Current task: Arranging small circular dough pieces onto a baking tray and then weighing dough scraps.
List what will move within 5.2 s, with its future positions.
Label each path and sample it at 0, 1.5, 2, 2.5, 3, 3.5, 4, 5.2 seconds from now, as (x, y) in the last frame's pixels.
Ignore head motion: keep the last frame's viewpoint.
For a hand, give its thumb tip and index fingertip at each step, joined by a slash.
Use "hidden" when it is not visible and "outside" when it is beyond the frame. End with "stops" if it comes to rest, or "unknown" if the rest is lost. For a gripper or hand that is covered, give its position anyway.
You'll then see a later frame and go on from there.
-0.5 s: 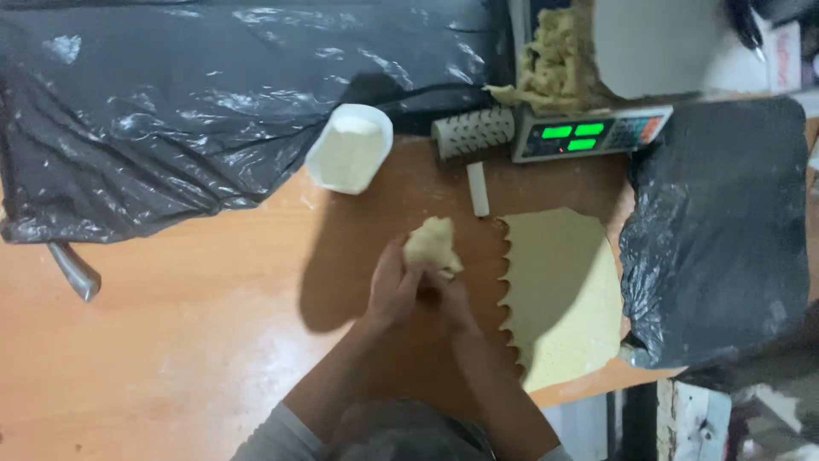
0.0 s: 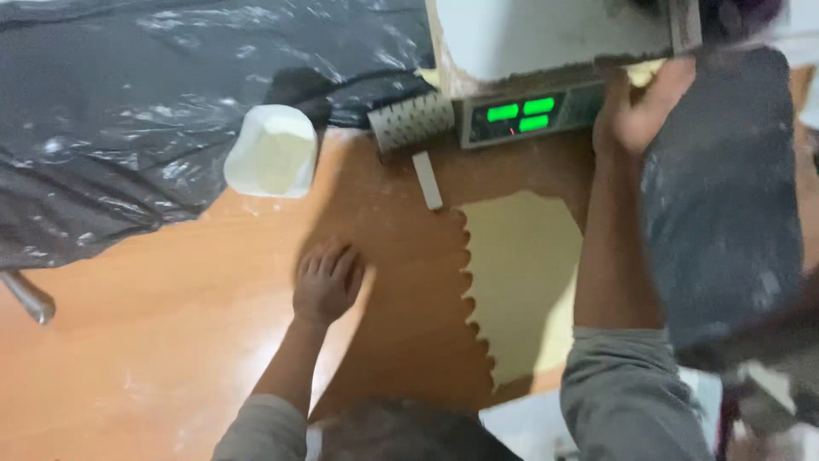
lump of dough scraps: (644, 74) (585, 230) (585, 230) (585, 230) (585, 230) (585, 230) (582, 219) hidden
dough sheet with scalloped edge: (520, 284) (539, 368) (529, 329) (523, 331) (525, 372) (574, 136) (554, 135) (554, 135)
right hand: (604, 75)/(638, 49) (536, 342)/(531, 291) (527, 328)/(519, 311) (512, 325)/(506, 279) (515, 364)/(496, 325) (573, 106)/(569, 103) (557, 194)/(580, 154) (540, 88)/(552, 66)

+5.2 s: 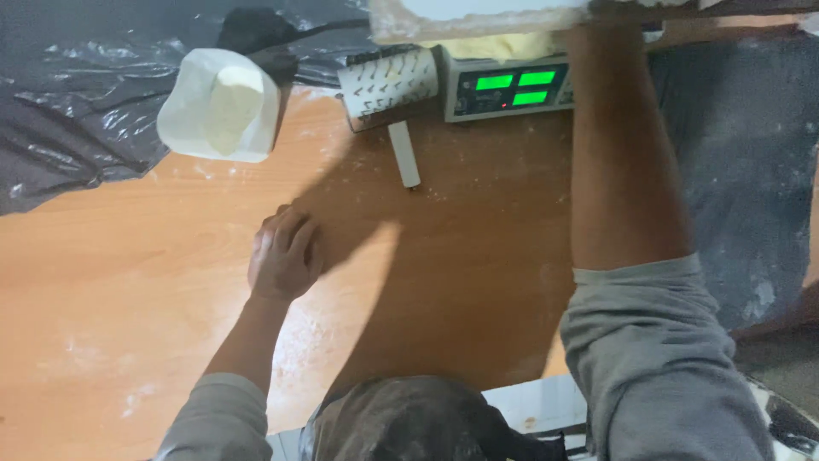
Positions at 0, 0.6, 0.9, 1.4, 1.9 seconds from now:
left hand: (313, 240)/(312, 219) (314, 259)/(312, 234) (318, 250)/(314, 230) (327, 251)/(323, 228) (346, 289)/(336, 256)
right hand: (524, 34)/(541, 10) (504, 64)/(531, 27) (434, 304)/(437, 272) (446, 342)/(447, 316) (461, 295)/(460, 267)

